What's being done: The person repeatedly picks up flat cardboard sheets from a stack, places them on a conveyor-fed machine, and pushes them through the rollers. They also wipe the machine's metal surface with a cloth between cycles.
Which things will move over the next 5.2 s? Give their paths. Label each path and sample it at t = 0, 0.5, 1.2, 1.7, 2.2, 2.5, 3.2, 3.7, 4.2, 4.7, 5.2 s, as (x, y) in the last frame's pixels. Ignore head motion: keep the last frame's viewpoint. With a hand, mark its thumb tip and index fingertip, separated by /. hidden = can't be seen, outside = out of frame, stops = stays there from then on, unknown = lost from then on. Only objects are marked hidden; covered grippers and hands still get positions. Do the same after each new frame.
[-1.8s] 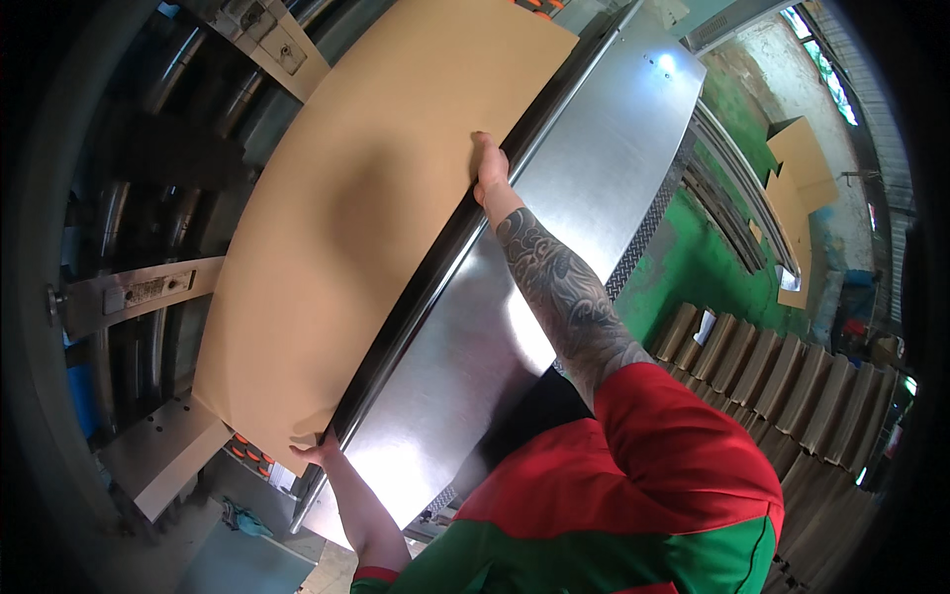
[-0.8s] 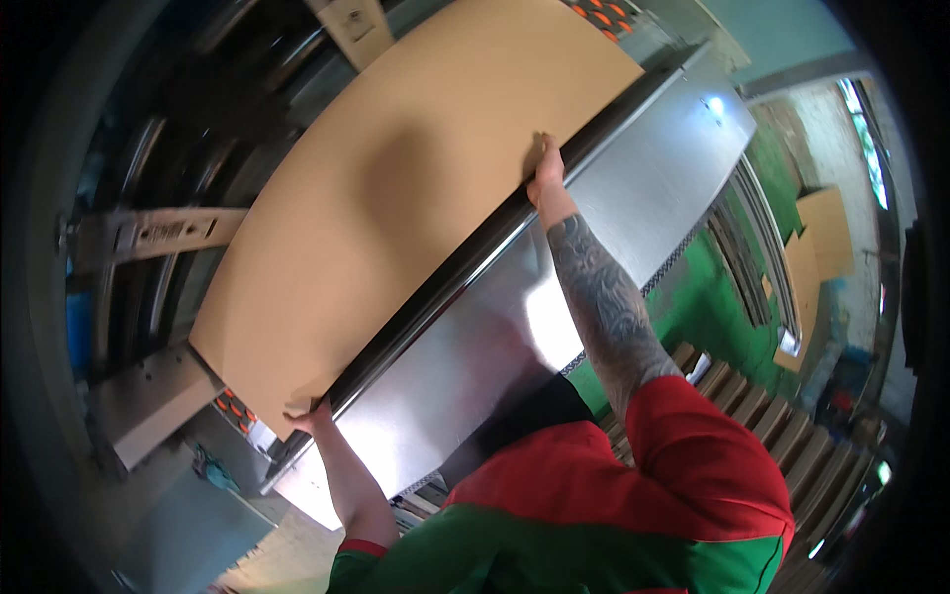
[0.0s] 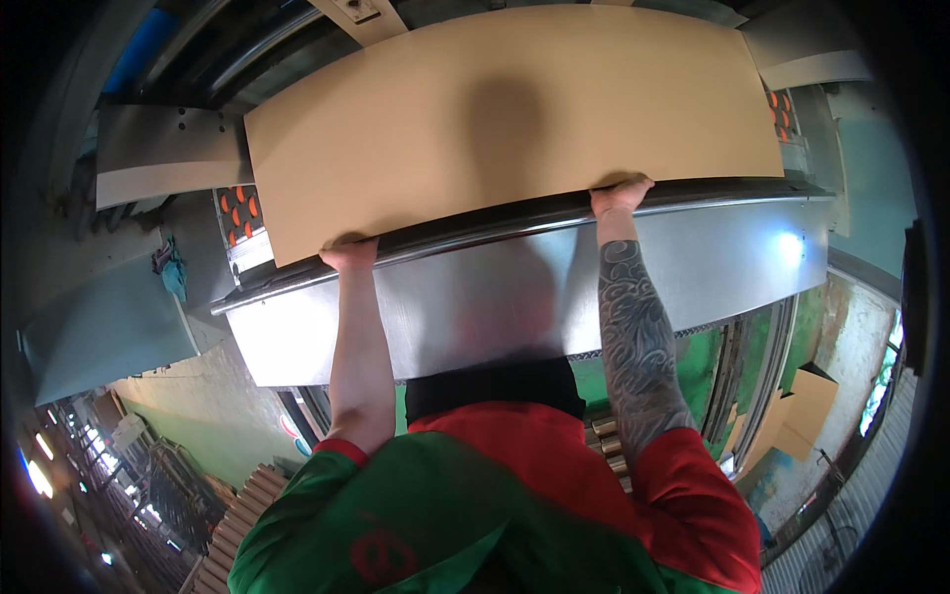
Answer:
teal wiping cloth: (174, 278) (174, 278) (174, 278) (174, 278) (174, 278) (174, 278) (174, 278) (174, 278) (174, 278) (176, 293) (264, 330)
left hand: (319, 234)/(335, 213) (340, 259)/(354, 251) (416, 426)/(398, 407) (415, 426)/(392, 403) (416, 425)/(405, 405) (403, 434)/(400, 431) (334, 378)/(336, 376) (246, 337)/(242, 334) (195, 279)/(185, 282) (180, 299)/(182, 297) (267, 366)/(260, 357)
right hand: (652, 176)/(628, 158) (599, 195)/(605, 182) (508, 417)/(529, 410) (466, 421)/(502, 405) (480, 411)/(484, 396) (490, 391)/(481, 371) (511, 367)/(528, 341) (360, 339)/(351, 319) (281, 297)/(276, 274) (284, 296)/(279, 276) (275, 289)/(266, 270)

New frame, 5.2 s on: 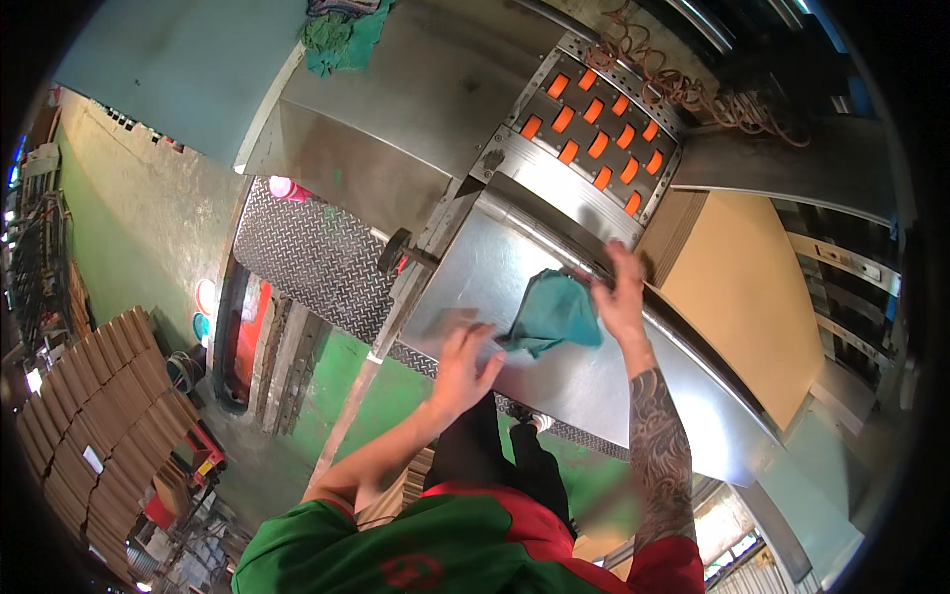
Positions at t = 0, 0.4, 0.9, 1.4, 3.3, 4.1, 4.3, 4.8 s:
teal wiping cloth: (555, 312) (528, 280) (549, 275) (617, 378) hidden (699, 404) (686, 389) (753, 509)
left hand: (492, 347)/(485, 324) (442, 320)/(418, 293) (436, 317)/(410, 290) (423, 386)/(414, 358) (567, 448)/(559, 439) (610, 484)/(603, 475) (580, 483)/(572, 476) (566, 474)/(552, 471)
right hand: (604, 282)/(615, 253) (486, 309)/(509, 272) (544, 298)/(564, 263) (583, 402)/(609, 382) (690, 462)/(682, 459) (666, 440)/(693, 417) (661, 421)/(682, 402) (751, 509)/(751, 509)

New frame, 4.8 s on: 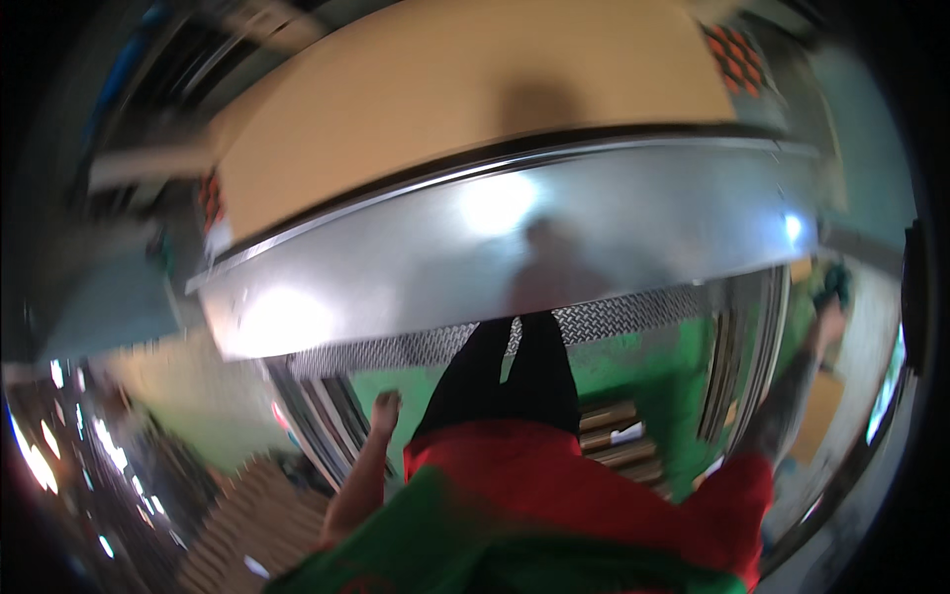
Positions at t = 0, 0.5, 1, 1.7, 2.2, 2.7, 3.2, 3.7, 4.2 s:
teal wiping cloth: (833, 285) (453, 267) (811, 290) (770, 168) (805, 167) (851, 259) (826, 265) (751, 213) (367, 507)
left hand: (396, 393)/(399, 397) (436, 387)/(434, 383) (486, 395)/(481, 395) (509, 382)/(503, 381) (522, 367)/(515, 365) (511, 388)/(506, 392) (506, 368)/(501, 365) (486, 430)/(481, 423) (417, 484)/(407, 482)
right hand: (834, 287)/(838, 285) (456, 328)/(438, 298) (801, 286)/(810, 281) (738, 199)/(742, 183) (763, 177)/(767, 157) (838, 267)/(843, 265) (796, 273)/(800, 266) (703, 232)/(716, 209) (387, 458)/(373, 462)

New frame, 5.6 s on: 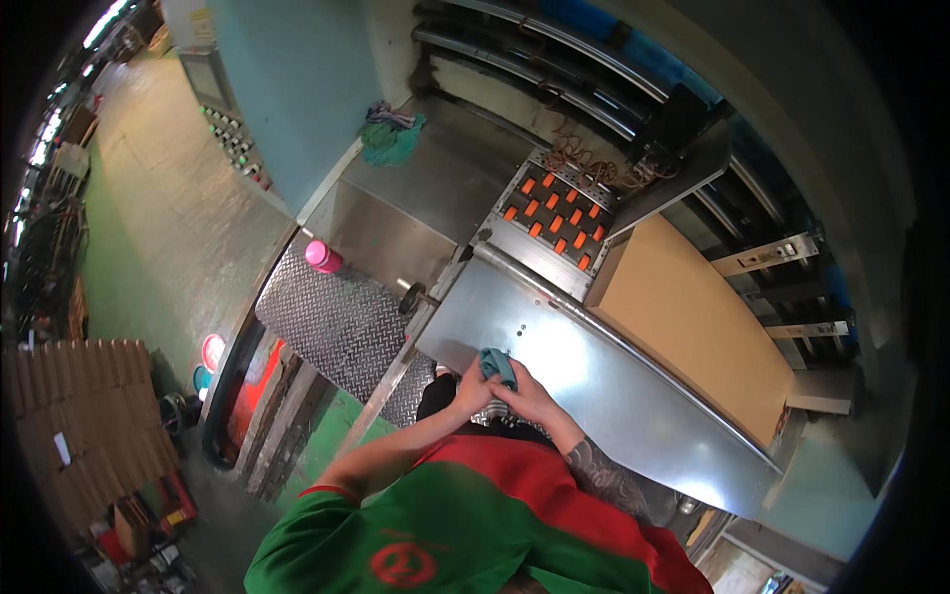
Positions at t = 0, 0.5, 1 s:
teal wiping cloth: (497, 367) (356, 125) (377, 141)
left hand: (500, 375)/(495, 355) (368, 156)/(343, 157) (470, 396)/(481, 366)
right hand: (494, 387)/(503, 362) (567, 497)/(570, 499) (528, 488)/(533, 486)

